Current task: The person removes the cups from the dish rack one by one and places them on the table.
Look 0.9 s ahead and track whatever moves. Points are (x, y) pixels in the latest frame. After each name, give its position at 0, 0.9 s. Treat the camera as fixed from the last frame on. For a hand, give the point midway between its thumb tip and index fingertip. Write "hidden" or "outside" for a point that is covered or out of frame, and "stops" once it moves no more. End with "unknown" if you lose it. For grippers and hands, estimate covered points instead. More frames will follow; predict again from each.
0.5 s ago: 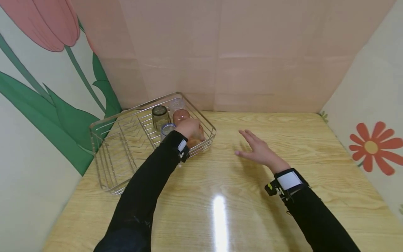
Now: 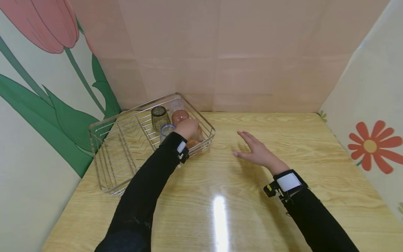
left hand: (210, 137) (209, 128)

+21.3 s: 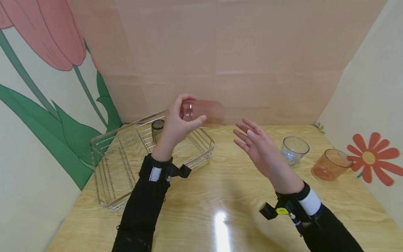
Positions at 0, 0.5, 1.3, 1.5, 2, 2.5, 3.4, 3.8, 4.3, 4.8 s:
narrow pinkish-orange cup: (203, 113) (221, 129) (226, 140) (226, 140) (228, 141) (232, 143) (259, 135) (262, 141) (258, 151) (257, 154)
left hand: (211, 108) (233, 127) (242, 140) (242, 140) (244, 143) (247, 144) (239, 141) (232, 147) (227, 148) (224, 149)
right hand: (254, 124) (249, 120) (251, 128) (251, 129) (252, 132) (255, 134) (277, 127) (275, 132) (266, 143) (265, 146)

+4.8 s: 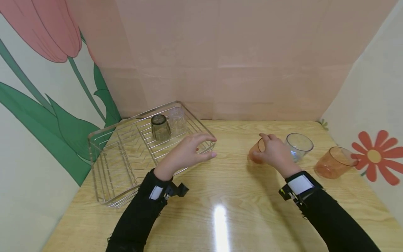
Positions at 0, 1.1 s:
left hand: (226, 148) (212, 136)

